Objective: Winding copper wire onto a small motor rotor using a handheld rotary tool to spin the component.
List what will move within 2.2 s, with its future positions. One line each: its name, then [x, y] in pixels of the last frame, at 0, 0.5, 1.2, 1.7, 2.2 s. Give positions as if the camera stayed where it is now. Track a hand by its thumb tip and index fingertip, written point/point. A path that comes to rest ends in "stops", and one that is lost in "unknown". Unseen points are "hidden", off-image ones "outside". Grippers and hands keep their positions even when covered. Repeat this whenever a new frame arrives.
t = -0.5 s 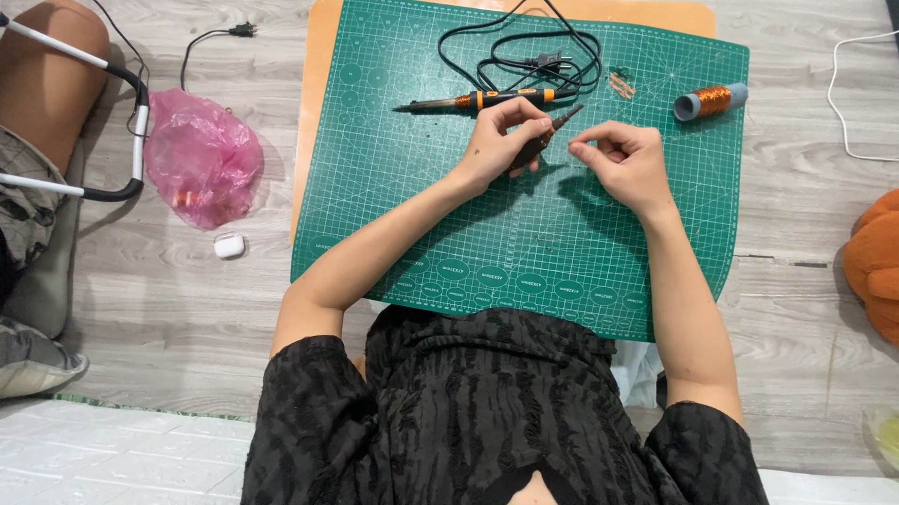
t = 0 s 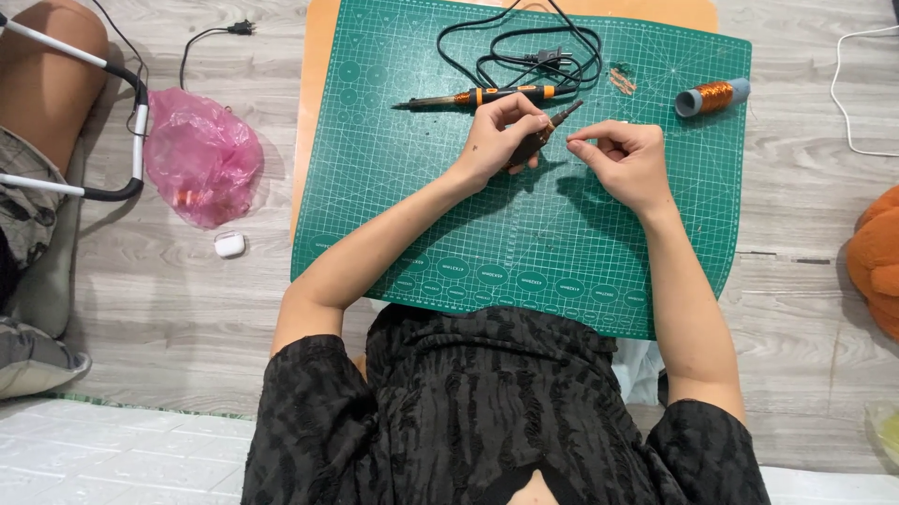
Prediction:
dark pointed hand tool with copper winding: [539, 136] [548, 142] [536, 115] [548, 144] [513, 108]
left hand: [542, 118]/[546, 121] [549, 129]/[554, 130] [536, 118]/[529, 120] [544, 145]/[541, 144] [524, 96]/[519, 96]
right hand: [573, 145]/[573, 142] [595, 118]/[595, 118] [628, 107]/[631, 112] [636, 103]/[638, 109] [571, 153]/[568, 150]

